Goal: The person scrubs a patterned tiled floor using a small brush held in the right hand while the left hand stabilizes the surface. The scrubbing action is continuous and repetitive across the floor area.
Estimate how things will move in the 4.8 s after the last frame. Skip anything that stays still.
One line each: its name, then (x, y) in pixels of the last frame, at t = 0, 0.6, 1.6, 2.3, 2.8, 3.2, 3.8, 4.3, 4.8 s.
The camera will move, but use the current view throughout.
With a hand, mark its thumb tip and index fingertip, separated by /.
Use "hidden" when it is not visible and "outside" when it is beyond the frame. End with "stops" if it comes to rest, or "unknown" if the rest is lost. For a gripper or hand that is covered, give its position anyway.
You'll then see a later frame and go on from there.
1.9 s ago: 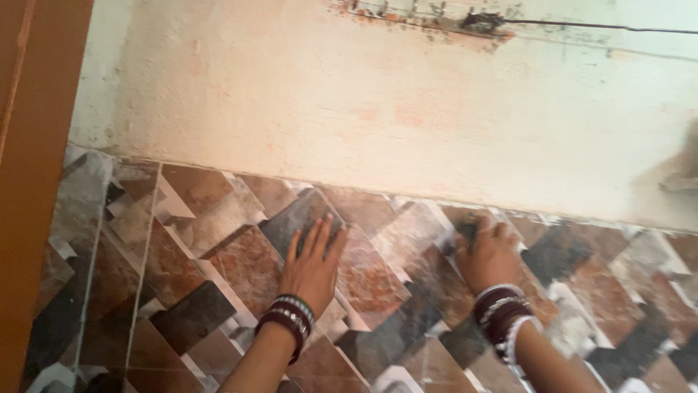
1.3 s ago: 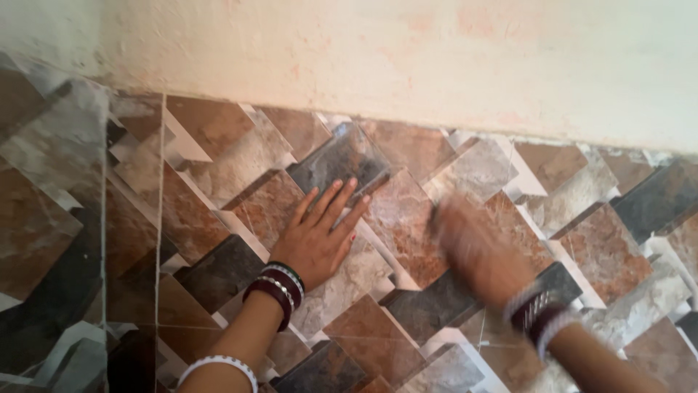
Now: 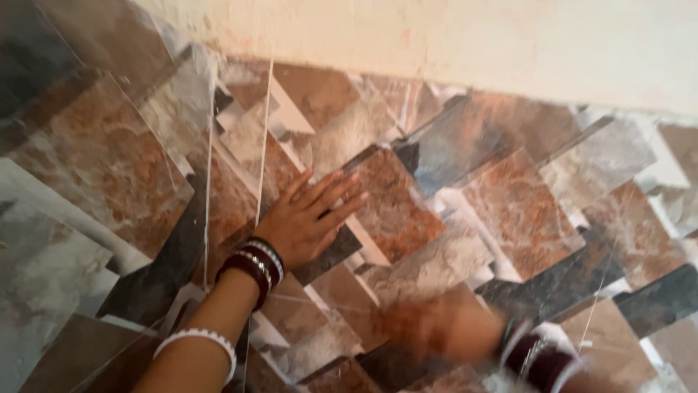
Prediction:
small dark green scrubber: hidden (400, 355) (407, 181) hidden hidden hidden hidden hidden (505, 200)
left hand: (340, 228)/(363, 194) (330, 235)/(329, 197) (317, 235)/(319, 196) (318, 163)/(320, 149) (320, 135)/(313, 110) (329, 125)/(319, 121) (336, 173)/(325, 126) (344, 201)/(345, 160) (443, 221)/(453, 177)
right hand: (424, 347)/(398, 334) (385, 378)/(343, 360) (398, 183)/(389, 159) (340, 255)/(318, 235) (280, 339)/(268, 314) (314, 199)/(308, 182) (363, 325)/(329, 297) outside/(412, 382) (506, 218)/(499, 188)

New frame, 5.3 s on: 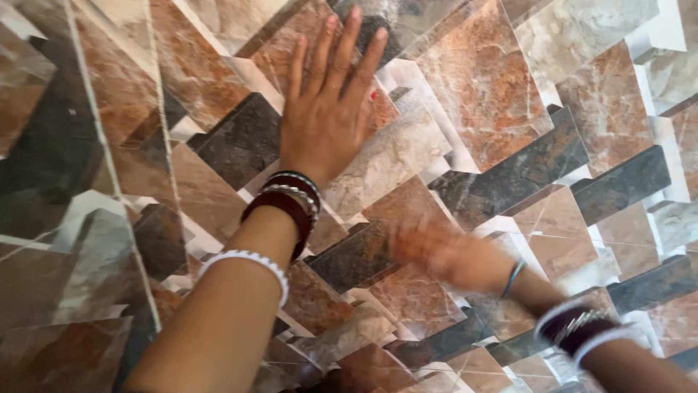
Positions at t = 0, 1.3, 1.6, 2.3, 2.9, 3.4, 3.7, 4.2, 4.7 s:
small dark green scrubber: hidden (497, 245) (611, 179) (499, 180) (391, 181) (564, 128) (424, 70) (620, 13) (609, 22)
left hand: (366, 86)/(382, 26) (396, 68)/(420, 4) (404, 56)/outside (349, 39)/outside (361, 38)/outside (371, 34)/outside (361, 34)/outside (362, 29)/outside outside
right hand: (432, 257)/(398, 231) (499, 258)/(496, 226) (606, 178)/(626, 144) (507, 169)/(525, 125) (394, 201)/(384, 168) (603, 93)/(657, 50) (442, 105)/(438, 51) outside (586, 28)/outside

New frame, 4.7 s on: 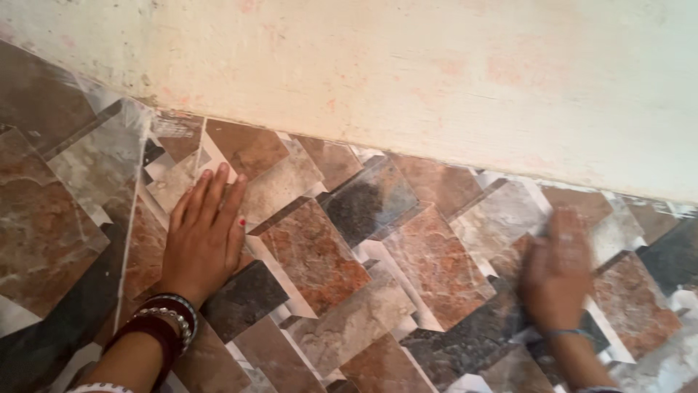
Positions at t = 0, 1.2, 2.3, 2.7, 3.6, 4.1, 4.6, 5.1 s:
small dark green scrubber: (545, 235) (417, 192) (389, 280) (381, 306) outside (516, 302) (427, 322) outside
left hand: (246, 224)/(247, 181) (244, 219)/(248, 174) (247, 241)/(248, 201) (301, 311)/(310, 272) (329, 342)/(343, 302) (327, 341)/(343, 301) (317, 341)/(332, 301) (286, 273)/(297, 236)
right hand: (531, 238)/(548, 204) (422, 185)/(442, 153) (386, 390)/(346, 357) (391, 341)/(378, 308) outside (501, 352)/(501, 317) (442, 353)/(422, 325) outside

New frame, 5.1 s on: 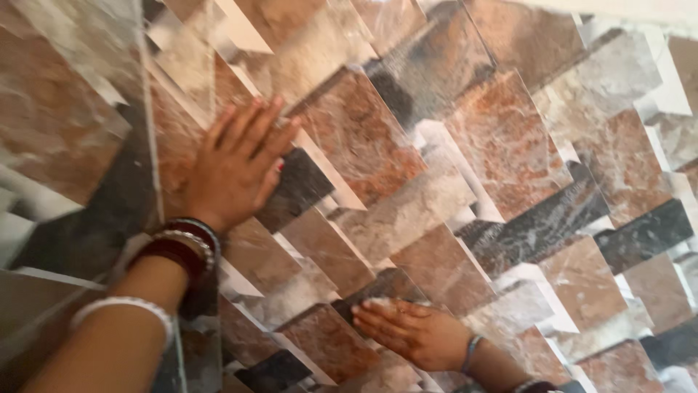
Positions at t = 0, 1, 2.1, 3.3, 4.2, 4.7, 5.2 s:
small dark green scrubber: (380, 310) (321, 176) (259, 277) hidden hidden (325, 243) (356, 278)
left hand: (280, 163)/(295, 118) (236, 170)/(245, 124) (225, 182)/(229, 134) (184, 75)/(181, 48) (278, 173)/(256, 123) (302, 176)/(292, 136) (310, 182)/(306, 145)
right hand: (392, 344)/(359, 319) (339, 205)/(324, 187) (294, 287)/(250, 263) (186, 211)/(183, 188) (257, 387)/(241, 375) (345, 287)/(317, 258) (385, 293)/(355, 276)

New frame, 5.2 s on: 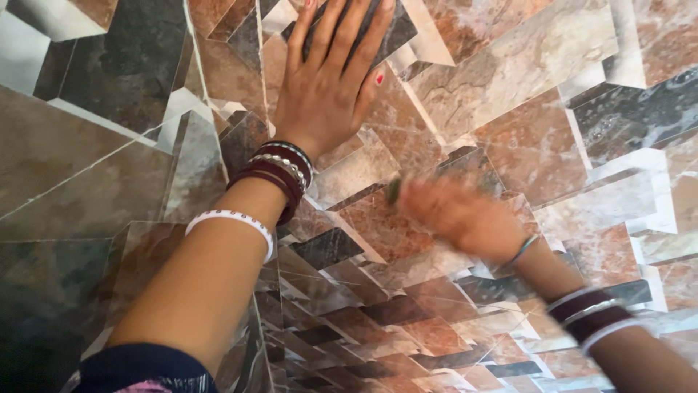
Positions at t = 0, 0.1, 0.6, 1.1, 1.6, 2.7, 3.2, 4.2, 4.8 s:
small dark green scrubber: (406, 193) (464, 115) (410, 294) (444, 260) (614, 127) (510, 169) outside (688, 70) outside
left hand: (374, 70)/(382, 12) (373, 78)/(384, 19) (377, 95)/(387, 39) (379, 84)/(391, 37) (395, 96)/(417, 44) (419, 88)/(454, 45) (461, 42)/outside (476, 47)/outside outside
right hand: (434, 213)/(407, 192) (459, 164)/(453, 133) (440, 310)/(409, 304) (465, 278)/(446, 262) (578, 165)/(601, 139) (517, 197)/(506, 166) (679, 77)/outside (610, 100)/(687, 59) (506, 42)/outside

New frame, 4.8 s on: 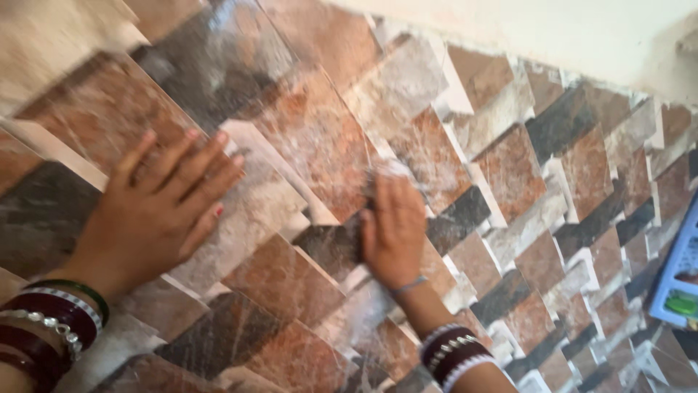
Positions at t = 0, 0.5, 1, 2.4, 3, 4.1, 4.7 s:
small dark green scrubber: (384, 180) (354, 117) (500, 200) (349, 118) (323, 39) (468, 56) (188, 3)
left hand: (220, 218)/(237, 158) (113, 163)/(132, 97) (125, 112)/(128, 37) (209, 79)/(216, 8) (181, 62)/outside (93, 54)/outside (102, 89)/(115, 16)
right hand: (377, 211)/(392, 176) (322, 157)/(337, 123) (469, 216)/(486, 188) (354, 163)/(357, 115) (321, 90)/(335, 32) (432, 87)/(456, 40) (184, 62)/(181, 1)

